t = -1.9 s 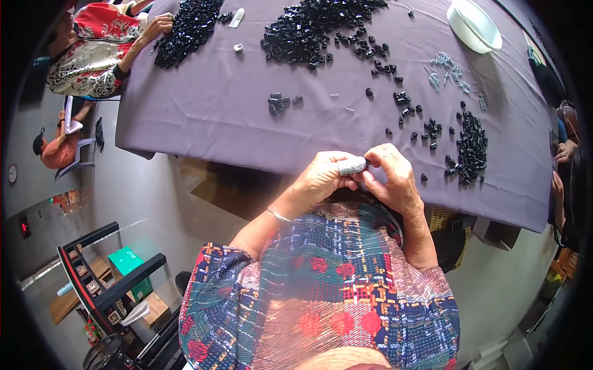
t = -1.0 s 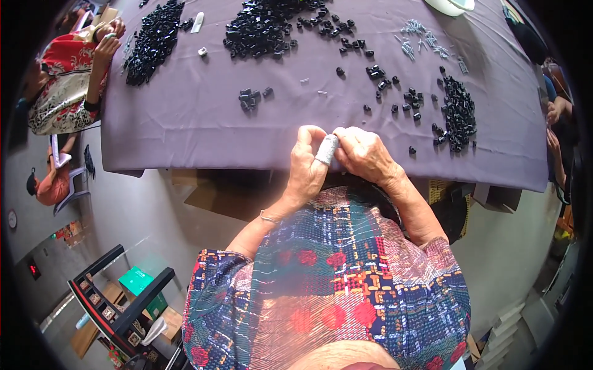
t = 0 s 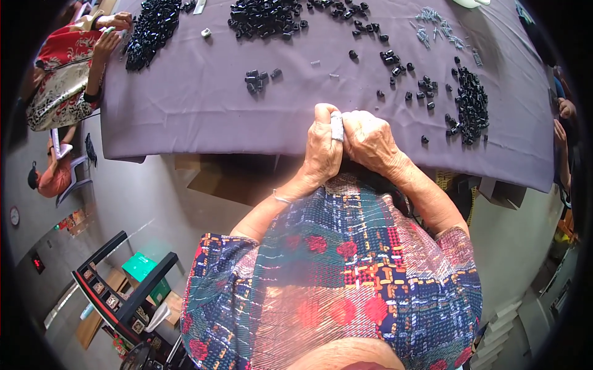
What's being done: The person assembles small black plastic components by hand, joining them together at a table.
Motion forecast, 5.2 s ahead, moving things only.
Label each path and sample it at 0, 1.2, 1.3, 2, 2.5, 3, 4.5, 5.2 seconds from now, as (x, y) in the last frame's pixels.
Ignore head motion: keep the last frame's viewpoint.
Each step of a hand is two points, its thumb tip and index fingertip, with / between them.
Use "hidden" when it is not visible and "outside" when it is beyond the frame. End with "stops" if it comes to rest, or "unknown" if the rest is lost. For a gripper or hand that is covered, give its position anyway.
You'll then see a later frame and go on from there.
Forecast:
small metal spring: (334, 76) (334, 76) (334, 76) (417, 87) hidden hidden (351, 114) (351, 114)
black plastic housing: (392, 81) (392, 81) (392, 81) (392, 81) (391, 82) (379, 71) (347, 113) (342, 113)
left hand: (335, 114)/(336, 114) (285, 87)/(281, 81) (279, 78)/(277, 71) (367, 83)/(362, 76) (385, 84)/(384, 78) (373, 75)/(372, 66) (341, 114)/(346, 110) (336, 110)/(341, 108)
right hand: (345, 128)/(348, 127) (347, 87)/(349, 77) (336, 80)/(338, 71) (415, 89)/(421, 87) (408, 95)/(412, 88) (405, 100)/(408, 92) (358, 118)/(359, 109) (358, 117)/(359, 109)

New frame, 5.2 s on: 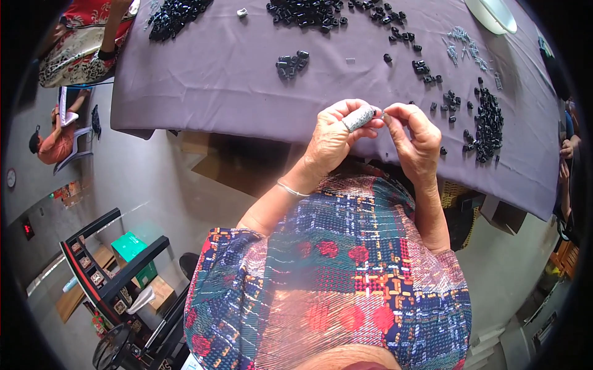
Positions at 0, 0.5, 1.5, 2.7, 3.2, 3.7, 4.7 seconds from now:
small metal spring: (384, 114) (379, 115) (376, 122) (371, 122) (371, 120) (373, 120) (372, 113)
black plastic cap: (434, 106) (434, 106) (434, 106) (434, 106) (433, 107) (433, 108) (403, 112)
left hand: (367, 108)/(371, 108) (362, 111)/(368, 104) (369, 124)/(364, 111) (366, 121)/(368, 123) (360, 118)/(362, 121) (362, 118)/(363, 120) (362, 113)/(364, 115)
right hand: (387, 119)/(389, 111) (384, 118)/(385, 111) (383, 125)/(383, 120) (375, 124)/(373, 121) (422, 115)/(425, 107) (426, 111)/(434, 103) (402, 116)/(403, 108)

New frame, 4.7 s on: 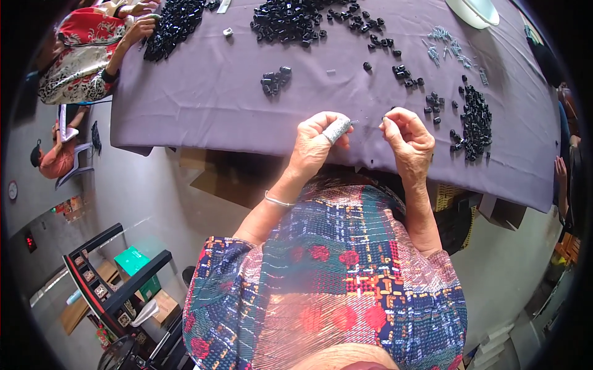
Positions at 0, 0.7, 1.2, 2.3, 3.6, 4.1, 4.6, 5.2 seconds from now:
small metal spring: (354, 122) (364, 128) (363, 128) (364, 131) hidden hidden hidden hidden
black plastic housing: (350, 122) (357, 127) (358, 128) (362, 131) (363, 133) (367, 140) (361, 138) (361, 141)
black plastic cap: (385, 118) (376, 125) (378, 127) (367, 128) (364, 129) (367, 140) stops
left hand: (344, 123)/(348, 124) (355, 129)/(356, 128) (354, 129)/(354, 129) (357, 134)/(361, 129) (352, 131)/(362, 132) (357, 138)/(364, 141) (351, 135)/(357, 141) (356, 138)/(353, 136)
right hand: (384, 122)/(385, 114) (381, 132)/(381, 120) (382, 130)/(383, 121) (372, 136)/(373, 126) (360, 144)/(369, 125) (368, 149)/(368, 133) (358, 151)/(363, 131) (353, 150)/(369, 145)

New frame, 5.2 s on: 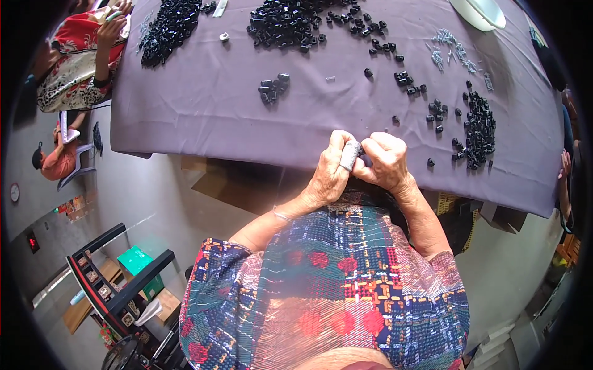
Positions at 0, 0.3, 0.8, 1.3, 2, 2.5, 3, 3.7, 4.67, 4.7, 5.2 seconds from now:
black plastic housing: hidden hidden hidden (409, 109) (391, 117) (371, 141) (341, 146) (325, 119) (353, 138) stops
small metal spring: (331, 79) (331, 79) (331, 79) (331, 79) (331, 79) (331, 79) (331, 79) (346, 107) (356, 140) stops
left hand: (355, 146)/(353, 144) (354, 147)/(353, 149) (299, 99)/(298, 93) (302, 107)/(301, 98) (344, 137)/(345, 127) (363, 139)/(366, 137) (336, 144)/(340, 143) (318, 121)/(324, 117) (345, 143)/(347, 133) (344, 143)/(347, 133) (349, 141)/(354, 141)
right hand: (352, 158)/(369, 153) (350, 161)/(366, 154) (423, 103)/(422, 94) (409, 118)/(412, 110) (392, 121)/(397, 115) (374, 143)/(374, 135) (351, 143)/(348, 138) (351, 108)/(349, 101) (364, 143)/(363, 137) stops

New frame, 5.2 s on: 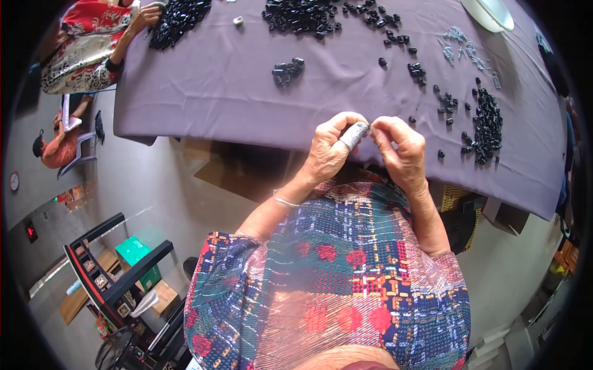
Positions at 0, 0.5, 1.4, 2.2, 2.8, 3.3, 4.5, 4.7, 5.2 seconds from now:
black plastic housing: (367, 126) (358, 128) hidden (364, 130) (371, 126) (386, 134) (382, 141) (385, 142) (387, 148)
small metal spring: (370, 127) (363, 130) hidden (370, 131) (377, 126) (392, 135) hidden hidden hidden
black plastic cap: hidden hidden (438, 109) (411, 121) (411, 125) (402, 137) (386, 140) (389, 141) (388, 147)
right hand: (374, 130)/(374, 123) (421, 122)/(423, 116) (438, 115)/(441, 105) (417, 128)/(414, 115) (409, 132)/(414, 118) (402, 144)/(409, 135) (388, 148)/(391, 134) (381, 154)/(388, 131) (387, 156)/(388, 135)

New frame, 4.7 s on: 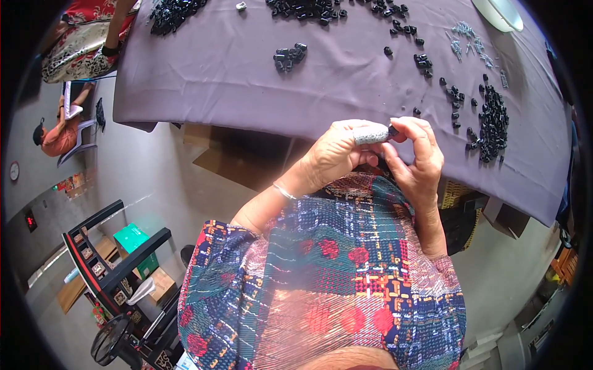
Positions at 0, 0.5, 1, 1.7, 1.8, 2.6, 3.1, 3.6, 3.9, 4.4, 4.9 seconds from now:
black plastic housing: (390, 132) (391, 139) (381, 140) (372, 132) (364, 123) hidden hidden (323, 69) stops
black plastic cap: (394, 131) (393, 138) (383, 141) (375, 132) (367, 124) hidden hidden (329, 68) stops
small black plastic piece: hidden hidden hidden hidden hidden (454, 86) (441, 87) stops
black plastic housing: hidden hidden hidden hidden hidden hidden hidden hidden (406, 57) (387, 93) (380, 114)
left hand: (379, 129)/(390, 134) (385, 140)/(388, 142) (374, 137)/(374, 141) (365, 130)/(364, 138) (360, 122)/(359, 126) (335, 87)/(337, 77) (359, 91)/(364, 79) (376, 74)/(384, 66) (378, 73)/(378, 54) (377, 87)/(379, 86) (371, 114)/(371, 114)
right hand: (385, 144)/(394, 121) (391, 147)/(393, 125) (373, 146)/(379, 132) (366, 142)/(378, 138) (374, 137)/(383, 129) (435, 92)/(438, 81) (422, 82)/(424, 74) (421, 91)/(422, 82) (413, 63)/(410, 56) (392, 99)/(394, 91) (392, 120)/(391, 107)

